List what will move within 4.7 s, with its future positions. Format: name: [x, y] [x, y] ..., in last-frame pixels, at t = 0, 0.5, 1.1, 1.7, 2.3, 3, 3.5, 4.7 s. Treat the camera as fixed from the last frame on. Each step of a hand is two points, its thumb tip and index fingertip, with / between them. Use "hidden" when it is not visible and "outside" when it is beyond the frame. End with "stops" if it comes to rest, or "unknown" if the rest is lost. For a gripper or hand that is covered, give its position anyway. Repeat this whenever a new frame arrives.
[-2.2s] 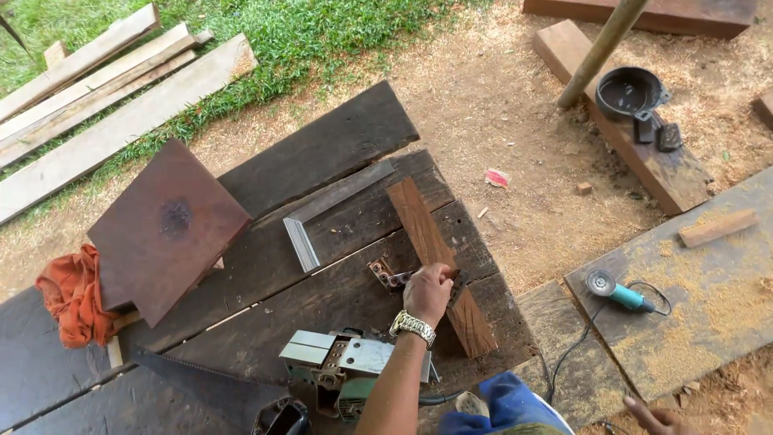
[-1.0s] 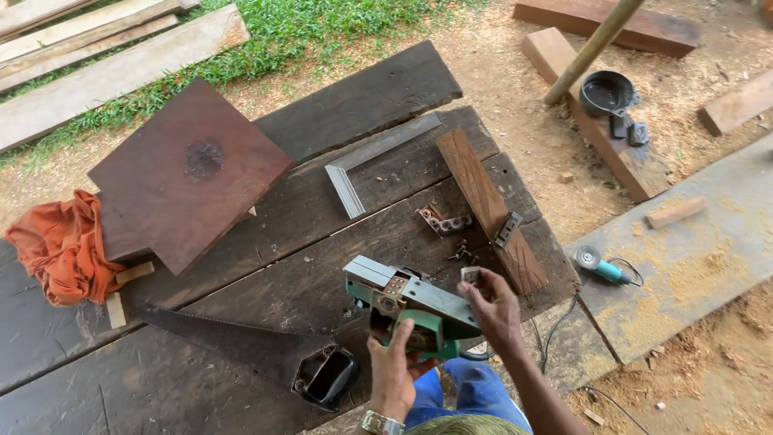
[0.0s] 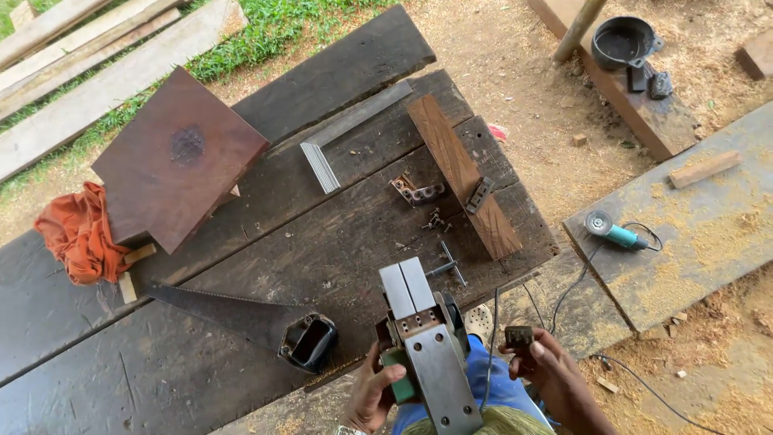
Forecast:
green electric hand planer: [423, 344] [433, 358] [421, 369] [416, 366] [408, 362] [418, 369] [421, 369] [421, 363]
planer blade with slotted holder: [518, 337] [510, 353] [443, 363] [442, 367] [416, 379] [392, 403] [393, 406] [405, 378]
left hand: [397, 368]/[385, 340] [398, 379]/[399, 343] [390, 390]/[392, 362] [376, 379]/[371, 359] [390, 395]/[396, 392] [369, 410]/[374, 411] [370, 411]/[376, 413] [383, 388]/[389, 392]
right hand: [536, 345]/[515, 333] [541, 354]/[504, 351] [469, 364]/[450, 366] [466, 373]/[450, 370] [442, 382]/[430, 387] [446, 360]/[444, 332] [450, 358]/[452, 332] [453, 357]/[464, 339]

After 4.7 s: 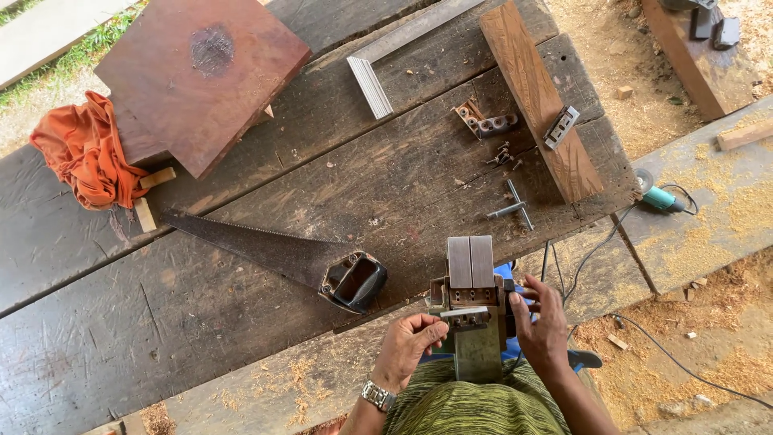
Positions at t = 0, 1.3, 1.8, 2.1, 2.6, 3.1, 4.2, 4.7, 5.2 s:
planer blade with slotted holder: [465, 318] [474, 305] [477, 303] [480, 301] stops
left hand: [443, 327]/[445, 331] [452, 315]/[450, 310] [455, 312]/[451, 304] [460, 308]/[455, 301] [460, 307]/[455, 300] [454, 314]/[457, 302] [453, 315]/[458, 306] [454, 314]/[458, 307] [452, 308]/[455, 301]
right hand: [515, 297]/[524, 281] [497, 320]/[503, 321] [499, 321]/[504, 318] [501, 316]/[508, 314] [503, 314]/[508, 310] [500, 322]/[505, 306] [500, 324]/[504, 305] [504, 319]/[505, 306] [515, 282]/[518, 271]

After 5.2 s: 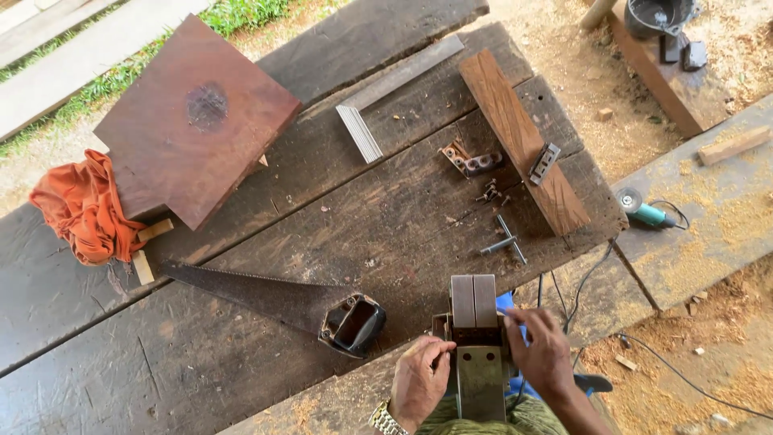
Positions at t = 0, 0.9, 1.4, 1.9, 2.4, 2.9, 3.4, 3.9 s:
green electric hand planer: [477, 348] [474, 338] [478, 347] [479, 342] [479, 348] [480, 345] [498, 337] [506, 330]
three-hole blade clamp plate: [482, 163] [472, 163] [491, 334] [486, 352] [479, 336] [481, 333] [503, 325] [514, 318]
left hand: [447, 353]/[450, 345] [413, 345]/[414, 332] [430, 350]/[429, 338] [464, 377]/[452, 367] [460, 353]/[452, 347] [458, 347]/[452, 345] [465, 345]/[453, 333] [472, 329]/[463, 317]
right hand: [508, 320]/[511, 308] [464, 172]/[493, 154] [487, 351]/[509, 309] [505, 366]/[520, 344] [505, 346]/[513, 346] [503, 344]/[512, 344] [504, 346]/[509, 329] [507, 346]/[514, 325]

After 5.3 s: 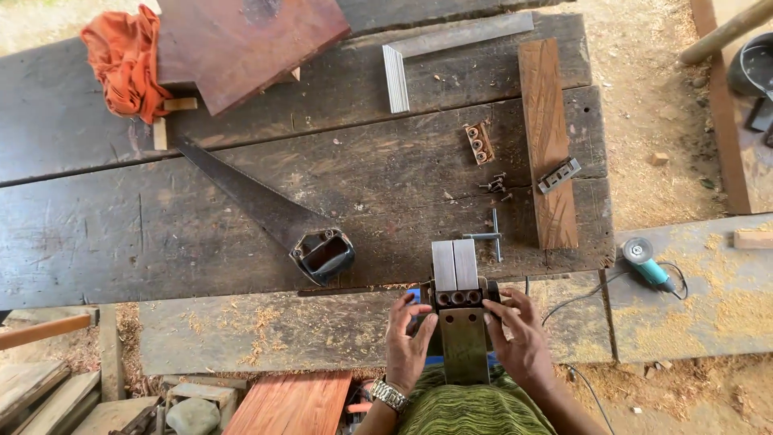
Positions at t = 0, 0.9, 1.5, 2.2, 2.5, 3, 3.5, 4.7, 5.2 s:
small metal bolt: [506, 197] [506, 197] [504, 205] [472, 304] [466, 304] [465, 305] hidden hidden hidden
left hand: [435, 318]/[426, 308] [438, 318]/[435, 308] [442, 314]/[429, 287] [444, 312]/[434, 288] [444, 312]/[433, 287] [442, 311]/[433, 286] [443, 309]/[432, 285] [445, 305]/[428, 278] [443, 302]/[428, 276]
right hand: [489, 317]/[490, 301] [488, 317]/[484, 301] [515, 203]/[522, 198] [488, 314]/[485, 304] [483, 313]/[480, 302] [478, 311]/[483, 305] [467, 307]/[486, 307] [469, 313]/[477, 303] [469, 312]/[475, 302]

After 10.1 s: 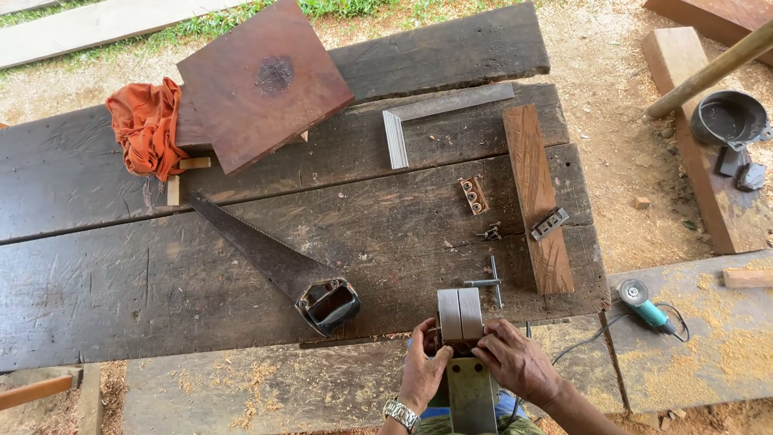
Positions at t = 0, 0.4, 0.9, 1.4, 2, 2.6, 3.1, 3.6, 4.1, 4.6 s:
small metal bolt: hidden hidden hidden hidden hidden hidden [488, 237] [466, 330] [453, 346] hidden
right hand: [478, 356]/[480, 346] [479, 356]/[481, 345] [479, 355]/[480, 344] [478, 355]/[479, 344] [478, 355]/[479, 344] [487, 309]/[486, 310] [485, 237]/[489, 232] [470, 329]/[467, 326] [462, 356]/[461, 345] [453, 357]/[457, 348]

